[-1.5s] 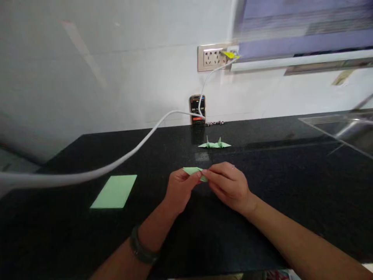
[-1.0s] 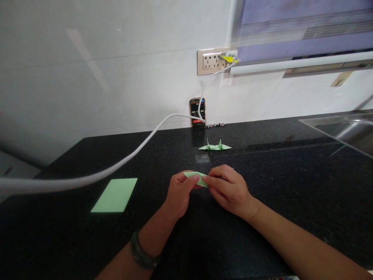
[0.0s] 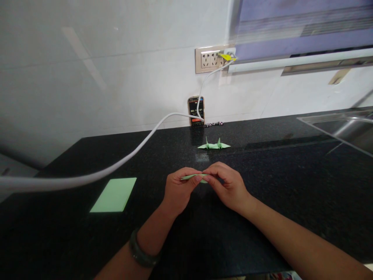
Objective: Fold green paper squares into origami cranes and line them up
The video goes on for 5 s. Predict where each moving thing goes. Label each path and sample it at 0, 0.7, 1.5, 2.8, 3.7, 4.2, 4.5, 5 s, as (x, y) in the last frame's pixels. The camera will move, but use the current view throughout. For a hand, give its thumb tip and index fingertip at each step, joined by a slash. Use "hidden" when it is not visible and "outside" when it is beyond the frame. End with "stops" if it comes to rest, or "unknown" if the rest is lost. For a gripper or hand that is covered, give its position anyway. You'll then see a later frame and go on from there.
partly folded green origami paper: (198, 177) (199, 179) (200, 181) (205, 171) (202, 170) (203, 169) (202, 167) (200, 167)
right hand: (207, 178)/(203, 177) (208, 180)/(206, 183) (206, 179)/(206, 184) (208, 169)/(212, 178) (209, 173)/(209, 174) (208, 174)/(208, 176) (207, 178)/(203, 178) (208, 178)/(201, 173)

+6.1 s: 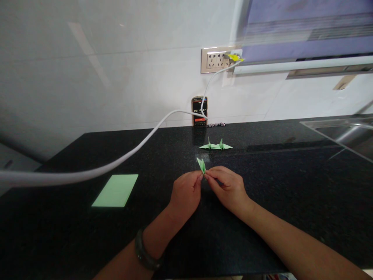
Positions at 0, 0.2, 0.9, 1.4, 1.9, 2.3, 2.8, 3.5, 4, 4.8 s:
partly folded green origami paper: (203, 167) (203, 167) (203, 169) (206, 169) (209, 171) (211, 171) (210, 171) (207, 168) (205, 172) (203, 175)

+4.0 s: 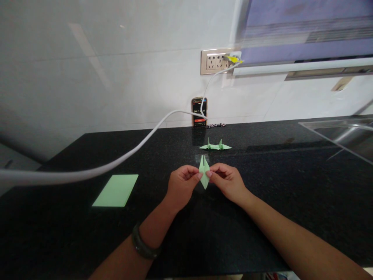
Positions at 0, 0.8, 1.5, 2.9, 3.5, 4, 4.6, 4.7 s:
partly folded green origami paper: (205, 172) (203, 174) (203, 174) (204, 178) (205, 181) (206, 185) stops
left hand: (203, 174)/(200, 175) (206, 177)/(206, 177) (206, 177)/(209, 175) (207, 179)/(208, 181) (209, 181)/(208, 184) (210, 183)/(209, 187) stops

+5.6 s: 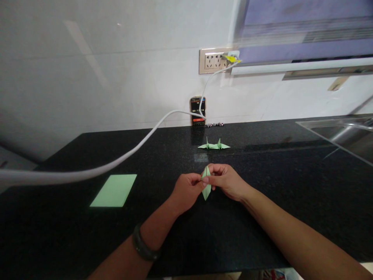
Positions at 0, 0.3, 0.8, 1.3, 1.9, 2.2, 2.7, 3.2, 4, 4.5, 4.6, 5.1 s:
partly folded green origami paper: (206, 184) (208, 186) (210, 190) (197, 170) (205, 172) (203, 173) (204, 177) (207, 171) (209, 174) (211, 178) (212, 177) (213, 166)
left hand: (209, 182)/(211, 187) (211, 185)/(213, 188) (213, 188)/(213, 195) (198, 171)/(199, 170) (202, 176)/(203, 174) (202, 176)/(203, 176) (204, 178)/(206, 178) (201, 173)/(203, 176) (211, 181)/(210, 187) (211, 183)/(211, 191) (211, 183)/(210, 190) (209, 180)/(208, 187)
right hand: (205, 179)/(206, 180) (205, 179)/(212, 181) (213, 162)/(214, 170) (203, 178)/(207, 179) (207, 175)/(207, 169) (209, 174)/(205, 173) (209, 173)/(207, 176) (202, 176)/(202, 175) (209, 168)/(210, 178) (216, 159)/(215, 179) (227, 151)/(221, 171) (215, 162)/(216, 169)

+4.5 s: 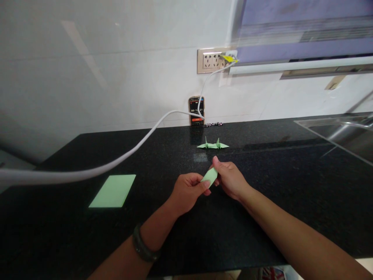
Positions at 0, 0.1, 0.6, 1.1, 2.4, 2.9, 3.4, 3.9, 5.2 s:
partly folded green origami paper: (210, 177) (211, 176) (211, 165) (208, 168) (201, 169) (203, 173) (204, 174) (203, 174) (200, 170)
left hand: (210, 182)/(210, 190) (210, 182)/(209, 189) (208, 179)/(207, 186) (208, 179)/(207, 185) (202, 174)/(190, 169) (204, 177)/(195, 167) (205, 178)/(202, 175) (202, 176)/(200, 170) (202, 173)/(203, 175)
right hand: (215, 158)/(214, 178) (225, 150)/(220, 170) (213, 160)/(215, 168) (209, 166)/(211, 172) (204, 173)/(207, 168) (206, 174)/(204, 171) (207, 176)/(206, 174) (209, 177)/(207, 177) (204, 174)/(204, 175)

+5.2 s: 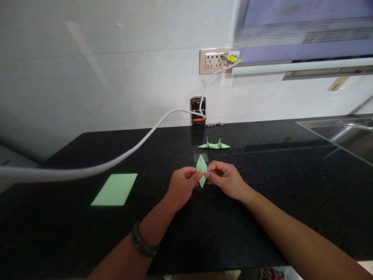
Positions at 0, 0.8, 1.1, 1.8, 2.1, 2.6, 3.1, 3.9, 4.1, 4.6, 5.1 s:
partly folded green origami paper: (202, 170) (207, 166) (204, 168) (203, 171) (203, 173) (206, 179) (204, 177) (200, 173) (199, 173) (199, 175) (203, 174)
left hand: (203, 173)/(204, 175) (204, 172)/(205, 174) (203, 173)/(204, 182) (203, 174)/(203, 171) (202, 174)/(201, 170) (197, 169)/(202, 169) (204, 173)/(202, 174) (200, 170)/(200, 174) (200, 170)/(199, 174) (203, 173)/(197, 177) (203, 171)/(207, 177)
right hand: (205, 174)/(206, 175) (208, 170)/(211, 175) (208, 175)/(203, 167) (205, 173)/(206, 170) (206, 174)/(206, 171) (209, 174)/(209, 172) (208, 171)/(204, 171) (204, 176)/(203, 175) (203, 177)/(204, 176) (203, 177)/(203, 179) (208, 168)/(207, 172)

